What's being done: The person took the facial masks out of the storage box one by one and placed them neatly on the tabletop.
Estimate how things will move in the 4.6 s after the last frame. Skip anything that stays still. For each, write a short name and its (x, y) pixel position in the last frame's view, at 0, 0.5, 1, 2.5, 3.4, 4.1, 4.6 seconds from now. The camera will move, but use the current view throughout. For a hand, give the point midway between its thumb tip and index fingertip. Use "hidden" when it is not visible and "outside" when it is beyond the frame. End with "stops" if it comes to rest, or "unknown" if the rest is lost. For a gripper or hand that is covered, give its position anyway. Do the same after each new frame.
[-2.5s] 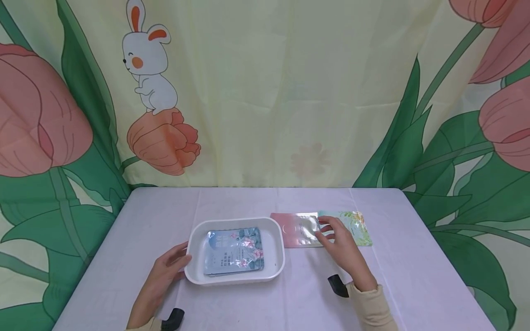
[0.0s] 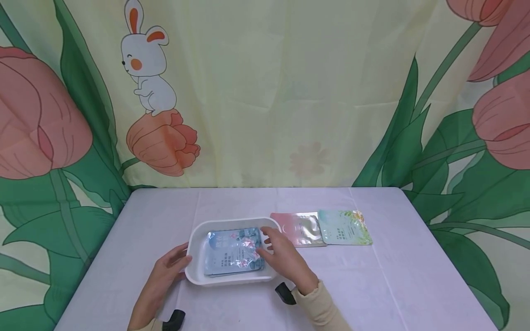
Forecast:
right hand: (261, 241) (252, 246) (250, 250) (248, 249) (245, 245) (247, 240) (249, 234)

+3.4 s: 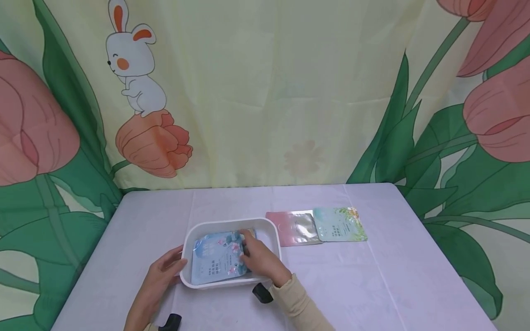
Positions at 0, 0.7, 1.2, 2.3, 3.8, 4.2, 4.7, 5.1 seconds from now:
blue mask packet with pink flowers: (221, 257) (223, 254) (226, 251) (241, 243) (278, 235) (287, 233) (299, 231) (310, 229)
right hand: (240, 245) (243, 240) (244, 234) (262, 226) (300, 223) (310, 222) (325, 220) (336, 219)

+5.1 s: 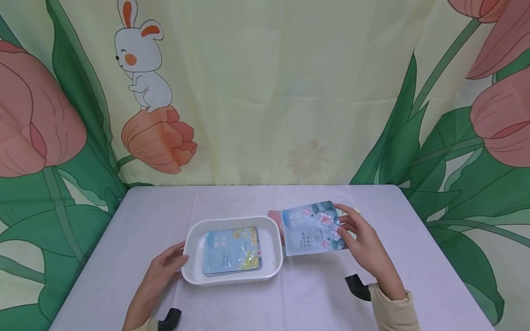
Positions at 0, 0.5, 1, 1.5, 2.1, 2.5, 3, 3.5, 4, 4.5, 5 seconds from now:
blue mask packet with pink flowers: (313, 228) (314, 238) (313, 248) (310, 256) (304, 263) (301, 265) stops
right hand: (339, 219) (339, 227) (335, 236) (332, 244) (326, 254) (325, 258) (321, 248) (304, 238) (288, 235) (272, 233) (258, 237)

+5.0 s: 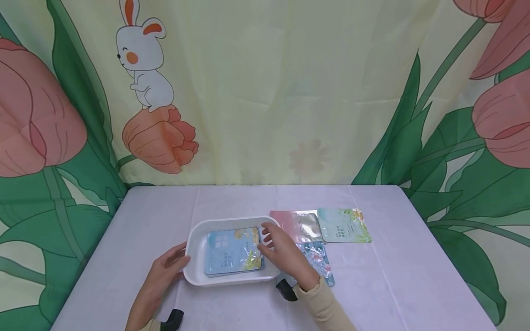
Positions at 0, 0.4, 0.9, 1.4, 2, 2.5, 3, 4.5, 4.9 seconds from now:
blue mask packet with yellow flowers: (234, 250) (234, 250) (234, 251) (233, 252) (228, 253) (225, 255) (223, 256) (240, 246) (249, 245)
right hand: (261, 237) (259, 239) (259, 242) (255, 247) (254, 251) (250, 250) (250, 247) (264, 236) (274, 234)

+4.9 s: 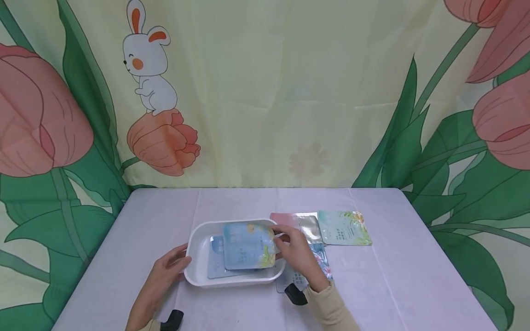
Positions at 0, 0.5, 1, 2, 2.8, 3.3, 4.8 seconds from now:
blue mask packet with yellow flowers: (249, 246) (265, 243) (277, 242) (299, 235) (329, 234) (348, 235) (351, 258)
right hand: (274, 235) (289, 232) (302, 229) (327, 224) (360, 225) (376, 229) (379, 247)

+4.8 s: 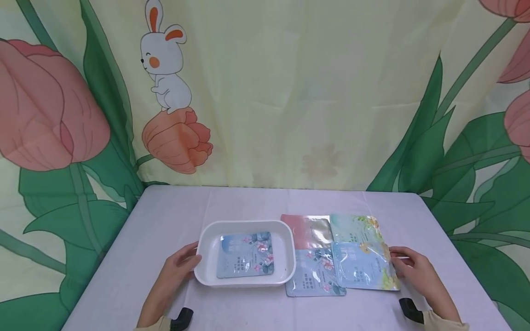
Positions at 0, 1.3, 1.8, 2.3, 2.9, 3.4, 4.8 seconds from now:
right hand: (395, 254) (348, 235) (322, 231) (304, 233) (292, 238) (282, 239) (268, 246)

